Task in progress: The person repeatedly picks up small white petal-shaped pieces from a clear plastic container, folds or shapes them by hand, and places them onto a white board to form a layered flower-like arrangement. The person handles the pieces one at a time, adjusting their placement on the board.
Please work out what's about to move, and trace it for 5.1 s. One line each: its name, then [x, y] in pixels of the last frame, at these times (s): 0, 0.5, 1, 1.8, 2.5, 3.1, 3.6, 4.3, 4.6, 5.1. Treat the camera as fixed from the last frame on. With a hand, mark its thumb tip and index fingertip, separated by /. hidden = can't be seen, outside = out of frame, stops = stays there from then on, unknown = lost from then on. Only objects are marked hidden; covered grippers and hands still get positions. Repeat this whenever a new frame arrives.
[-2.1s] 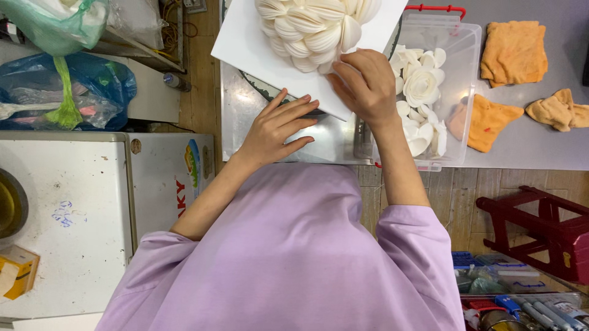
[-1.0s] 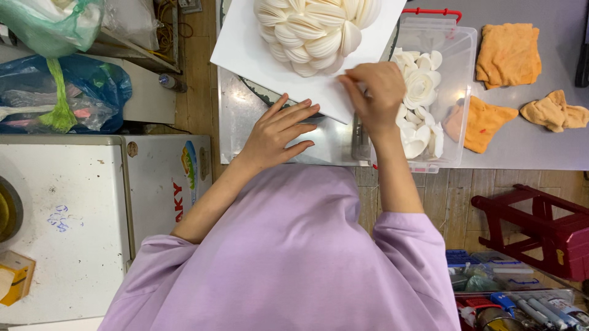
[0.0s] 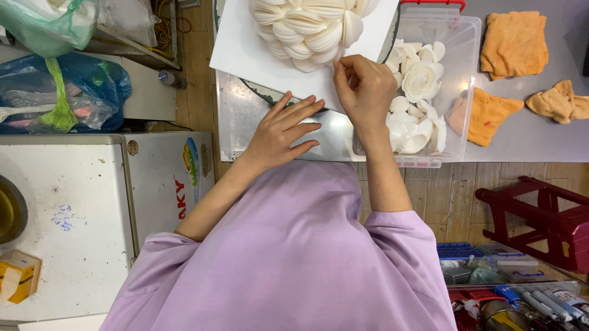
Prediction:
small stack of white petal pieces: hidden hidden hidden hidden hidden hidden hidden [383, 138] [369, 138] [360, 126]
left hand: [315, 144]/[317, 129] [316, 145]/[317, 130] [317, 146]/[318, 131] [316, 146]/[317, 131] [317, 146]/[317, 132] [315, 150]/[317, 137] [313, 148]/[315, 140] [371, 154]/[379, 118] [355, 139]/[366, 114] [349, 123]/[356, 100]
right hand: [338, 63]/[342, 70] [345, 64]/[350, 68] [338, 63]/[347, 75] [346, 62]/[354, 70] [332, 66]/[345, 61] [395, 61]/[401, 65] [384, 85]/[381, 70] [361, 150]/[395, 126] [350, 149]/[382, 127] [365, 139]/[373, 129]

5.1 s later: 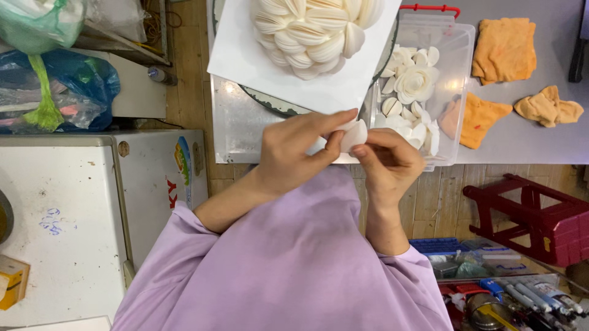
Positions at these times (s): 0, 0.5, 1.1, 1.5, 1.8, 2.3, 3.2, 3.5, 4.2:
small stack of white petal pieces: [352, 136] [388, 138] [448, 123] [470, 115] [473, 113] [465, 113] [460, 121] stops
left hand: [341, 134]/[348, 112] [393, 163]/[392, 126] [452, 146]/[453, 117] [473, 132]/[478, 108] [477, 128]/[481, 107] [458, 121]/[468, 104] [469, 119]/[465, 107] [474, 137]/[466, 103] [460, 115]/[452, 102]
right hand: [357, 148]/[365, 137] [392, 148]/[398, 143] [449, 136]/[453, 129] [467, 127]/[473, 119] [467, 125]/[474, 117] [462, 122]/[469, 113] [470, 122]/[455, 118] [466, 122]/[455, 115] [479, 120]/[461, 118]

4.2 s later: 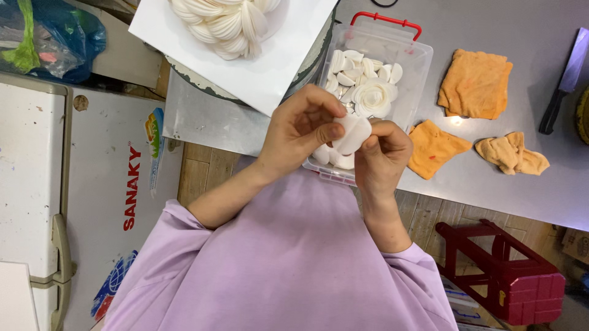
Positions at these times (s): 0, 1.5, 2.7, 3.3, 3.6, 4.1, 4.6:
small stack of white petal pieces: [351, 133] [351, 135] [339, 142] [345, 135] [347, 138] [349, 138] [333, 134]
left hand: [341, 130]/[337, 115] [345, 157]/[343, 130] [345, 145]/[334, 125] [347, 167]/[338, 121] [346, 168]/[341, 124] [344, 163]/[346, 125] [333, 133]/[338, 114]
right hand: [371, 141]/[363, 136] [377, 153]/[367, 144] [349, 155]/[356, 141] [372, 153]/[363, 146] [371, 158]/[365, 139] [360, 153]/[367, 134] [341, 151]/[353, 136]

